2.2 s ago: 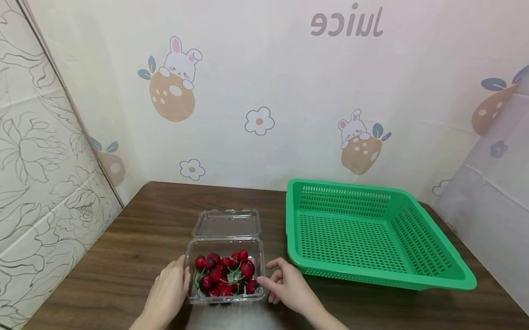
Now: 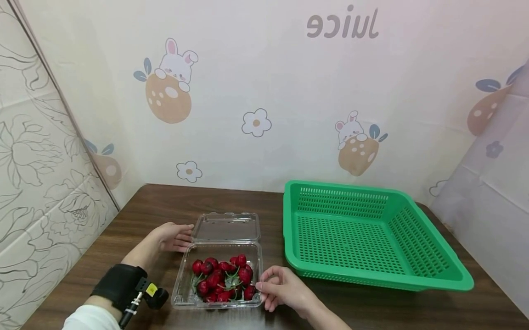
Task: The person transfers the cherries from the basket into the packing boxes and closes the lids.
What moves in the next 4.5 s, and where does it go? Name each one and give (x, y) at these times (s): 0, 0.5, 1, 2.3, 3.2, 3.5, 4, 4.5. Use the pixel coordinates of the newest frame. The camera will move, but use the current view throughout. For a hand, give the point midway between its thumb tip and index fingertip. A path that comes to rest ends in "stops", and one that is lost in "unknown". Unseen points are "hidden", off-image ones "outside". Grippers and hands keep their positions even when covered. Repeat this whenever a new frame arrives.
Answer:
left hand: (199, 232) (201, 232) (202, 230) (195, 224) (189, 228) stops

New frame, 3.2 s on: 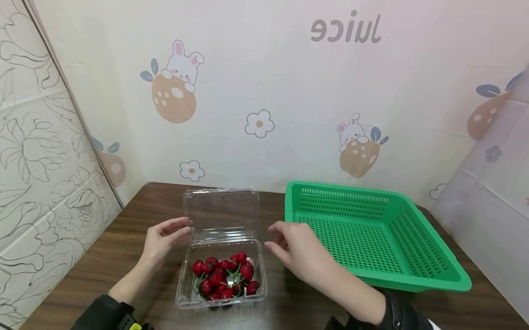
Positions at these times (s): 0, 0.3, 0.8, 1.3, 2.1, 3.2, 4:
left hand: (192, 226) (191, 227) (191, 229) (192, 230) (182, 214) (227, 256) (229, 277)
right hand: (274, 242) (272, 218) (262, 199) (259, 204) (262, 228) (265, 281) (272, 294)

